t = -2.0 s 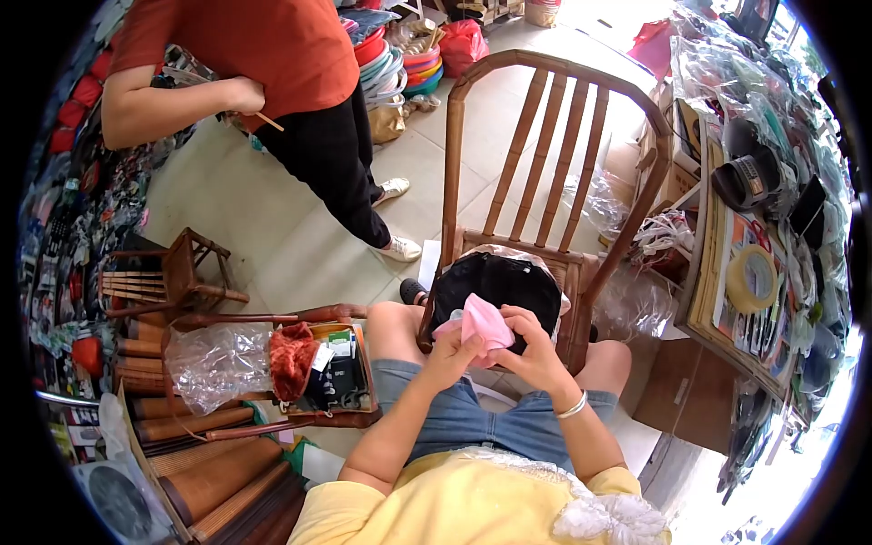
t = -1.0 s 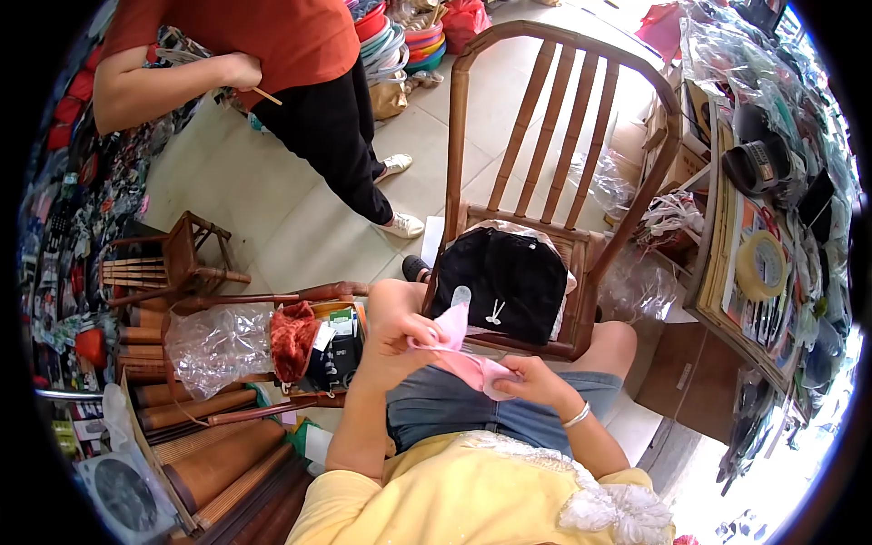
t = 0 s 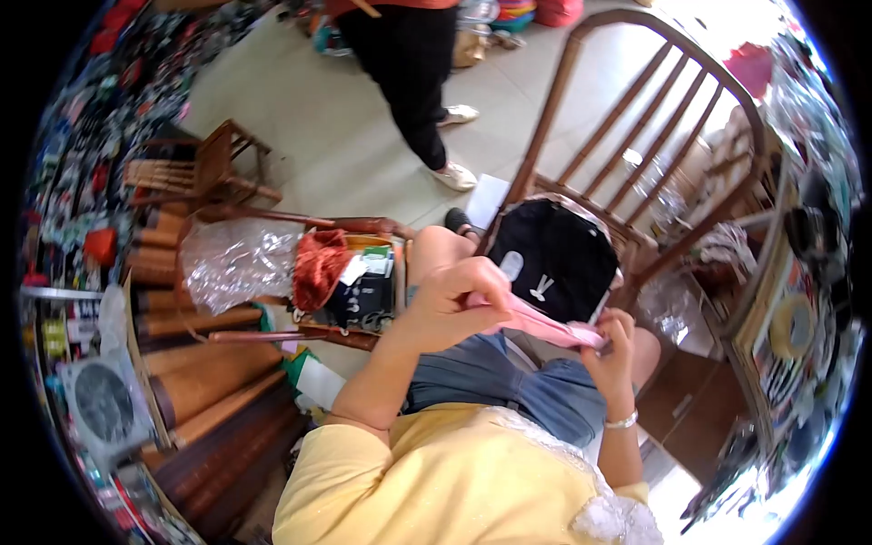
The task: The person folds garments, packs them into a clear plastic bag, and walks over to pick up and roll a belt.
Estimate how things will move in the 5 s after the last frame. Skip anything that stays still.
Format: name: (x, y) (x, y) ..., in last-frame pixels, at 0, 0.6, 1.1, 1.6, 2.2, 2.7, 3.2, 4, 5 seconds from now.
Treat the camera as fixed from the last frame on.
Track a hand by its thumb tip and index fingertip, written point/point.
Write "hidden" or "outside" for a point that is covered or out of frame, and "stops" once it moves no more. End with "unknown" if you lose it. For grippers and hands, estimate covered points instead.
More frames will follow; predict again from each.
pink underwear: (542, 326) (509, 307) (513, 292) (596, 195) (569, 248) (556, 258) stops
stack of black, white and pastel garments: (555, 260) (555, 260) (555, 260) (555, 260) (555, 260) (555, 260) (551, 300) (559, 294) (559, 290)
left hand: (507, 318)/(503, 309) (508, 325)/(499, 312) (455, 240)/(451, 228) (509, 201)/(516, 189) (489, 260)/(492, 257) (487, 256)/(480, 247) (509, 264)/(493, 250) (527, 272)/(511, 259) (520, 271)/(514, 275)
right hand: (588, 341)/(601, 335) (516, 324)/(547, 275) (596, 290)/(591, 281) (652, 274)/(652, 265) (608, 315)/(606, 309) (591, 305)/(614, 304) (590, 293)/(593, 291) (595, 302)/(594, 292) (597, 297)/(596, 285)

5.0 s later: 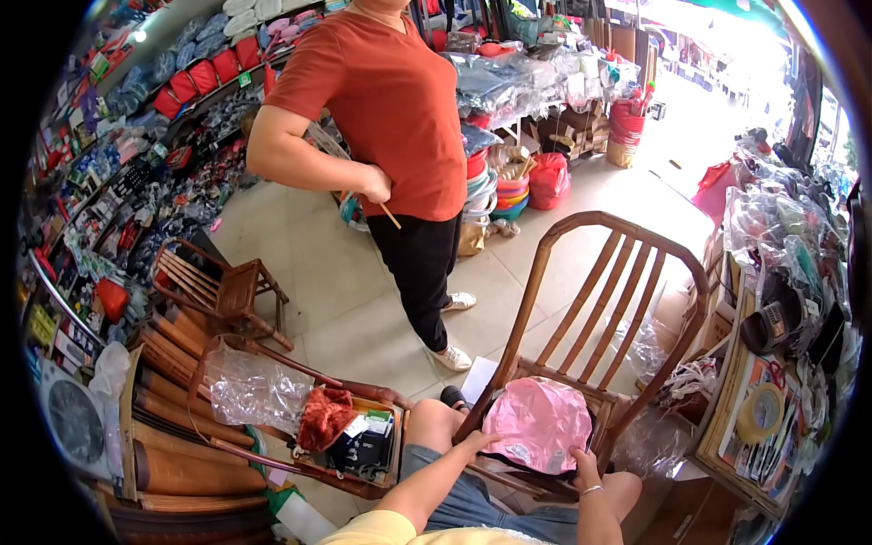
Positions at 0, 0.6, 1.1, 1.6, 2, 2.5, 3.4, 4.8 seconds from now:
stack of black, white and pastel garments: (534, 447) (549, 418) (527, 435) (517, 457) (496, 456) (512, 461) (545, 462) (559, 444)
clear plastic bag: (255, 388) (255, 388) (255, 388) (255, 388) (253, 389) (225, 375) (346, 385) (440, 427)
left hand: (502, 436)/(498, 440) (529, 441)/(523, 411) (536, 479)/(543, 468) (386, 435)/(381, 421) (213, 396)/(196, 394) (209, 376)/(209, 374) (262, 380)/(260, 372) (371, 449)/(368, 440)
right hand: (571, 450)/(571, 441) (547, 447)/(554, 427) (543, 451)/(542, 456) (557, 460)/(553, 451) (548, 460)/(550, 455) (558, 466)/(558, 457) (570, 475)/(582, 476) (619, 246)/(645, 205)

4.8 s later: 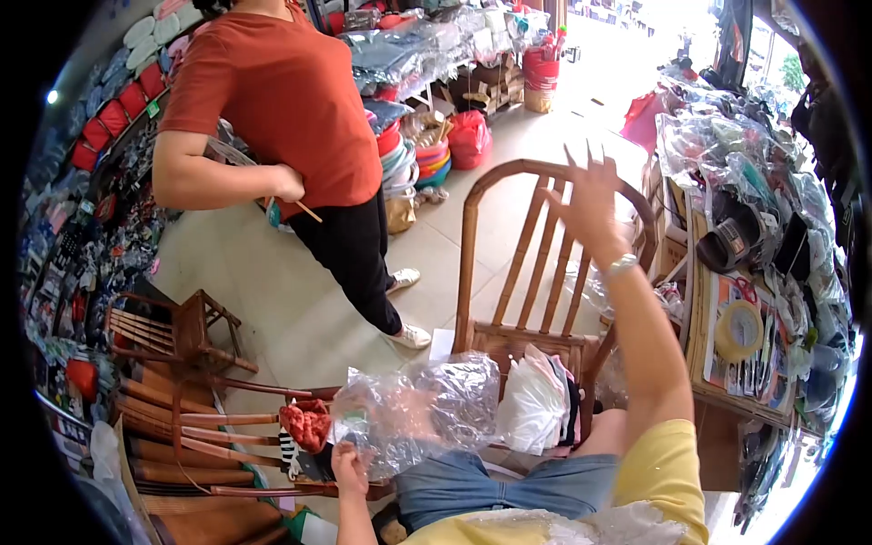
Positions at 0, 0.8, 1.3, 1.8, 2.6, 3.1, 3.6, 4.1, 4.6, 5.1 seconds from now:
clear plastic bag: (416, 411) (417, 410) (419, 412) (410, 417) (416, 420) (404, 411) (428, 399) (425, 376) (441, 381) (444, 385)
left hand: (354, 454)/(348, 446) (356, 456)/(351, 447) (358, 462)/(355, 455) (353, 458)/(345, 455) (360, 488)/(352, 485) (360, 340)/(355, 313) (342, 320)/(343, 325) (315, 322)/(320, 333) (315, 341)/(322, 345) (300, 344)/(309, 348)
right hand: (547, 191)/(568, 143) (517, 408)/(524, 397) (489, 424)/(496, 418) (476, 437)/(482, 437) (500, 413)/(503, 408) (499, 414)/(498, 410) (534, 358)/(527, 350) (522, 326)/(509, 321) (532, 317)/(524, 334) (540, 333)/(530, 337)

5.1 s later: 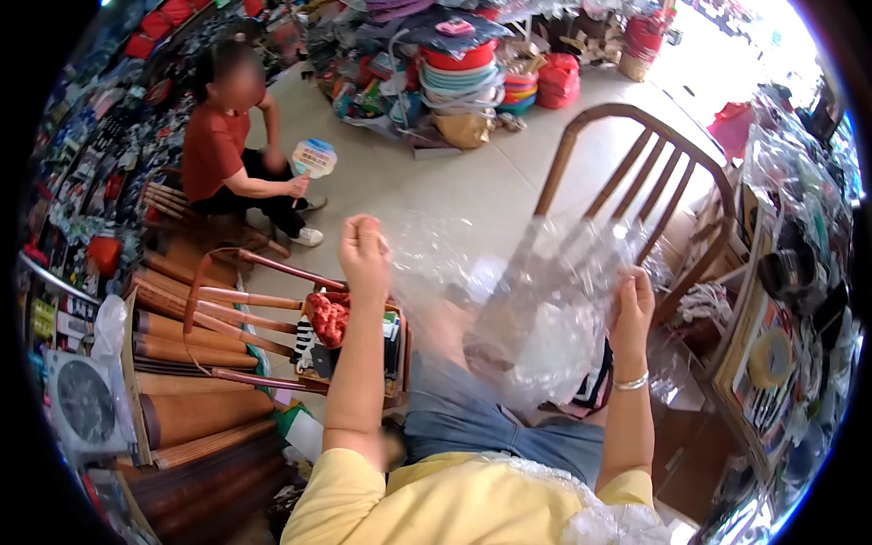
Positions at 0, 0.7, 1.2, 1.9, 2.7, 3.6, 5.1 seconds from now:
clear plastic bag: (507, 302) (445, 298) (478, 313) (552, 327) (573, 355) (502, 316) (469, 337)
left hand: (368, 219)/(376, 225) (320, 238)/(325, 240) (413, 203)/(410, 180) (426, 249)/(419, 227) (487, 286)/(492, 297) (413, 330)/(417, 338) (376, 345)/(376, 351)
right hand: (625, 275)/(614, 276) (547, 325)/(554, 301) (535, 331)/(537, 326) (589, 338)/(599, 334) (655, 320)/(663, 325) (568, 354)/(563, 354) (536, 394)/(545, 401)

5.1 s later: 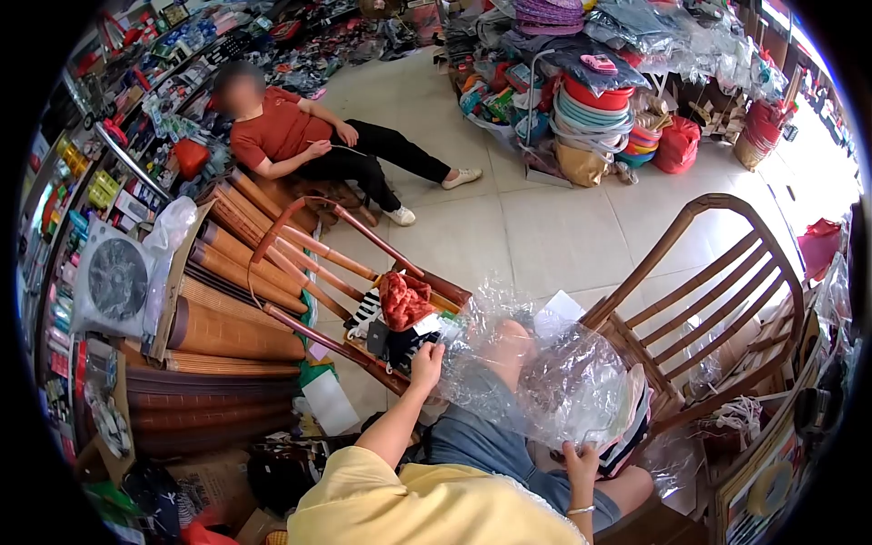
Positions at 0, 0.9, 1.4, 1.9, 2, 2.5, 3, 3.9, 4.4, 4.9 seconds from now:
clear plastic bag: (531, 371) (530, 373) (537, 376) (542, 381) (545, 380) (552, 381) (564, 348) (515, 315) (508, 331) (523, 340)
left hand: (442, 345)/(438, 351) (442, 348)/(440, 355) (447, 347)/(445, 353) (454, 342)/(451, 345) (459, 341)/(451, 337) (567, 439)/(588, 403) (530, 371)/(529, 368) (563, 392)/(564, 390) (568, 386)/(563, 387) (595, 411)/(596, 406)
right hand: (567, 445)/(571, 454) (602, 428)/(597, 419) (583, 408)/(579, 411) (594, 406)/(591, 406) (596, 407)/(592, 405) (540, 412)/(542, 406) (628, 426)/(651, 436) (618, 430)/(645, 442) (617, 430)/(641, 434) (619, 426)/(643, 429)

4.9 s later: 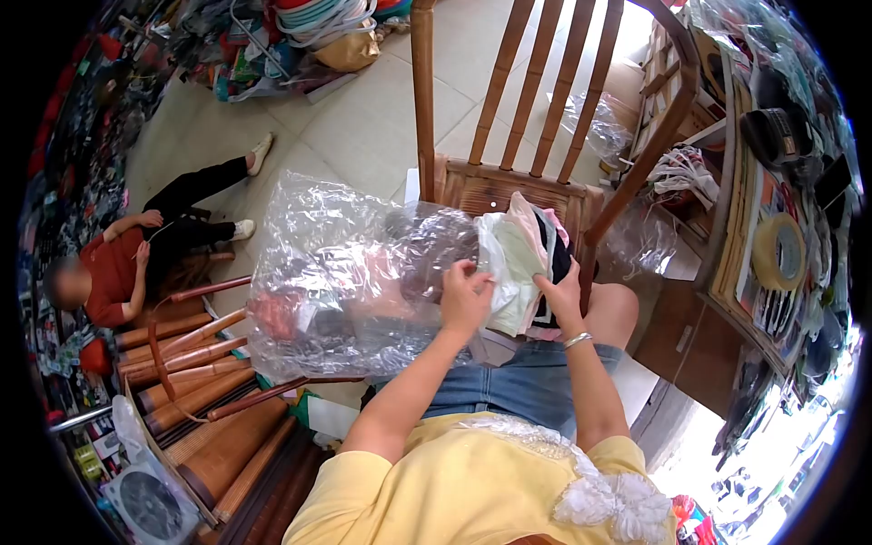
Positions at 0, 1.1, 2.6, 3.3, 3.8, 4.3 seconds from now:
stack of black, white and pastel garments: (523, 268) (506, 268) (497, 321) (418, 317) (475, 269) (482, 280)
clear plastic bag: (357, 279) (295, 288) (350, 306) (394, 297) (470, 259) (501, 289)
left hand: (492, 285)/(490, 278) (408, 251)/(421, 247) (375, 295)/(369, 273) (477, 378)/(497, 360) (521, 381)/(538, 373) (570, 399)/(589, 393)
right hand: (537, 276)/(571, 256) (525, 282)/(561, 260) (528, 354)/(519, 299) (461, 329)/(448, 310) (481, 292)/(496, 267) (477, 299)/(482, 270)

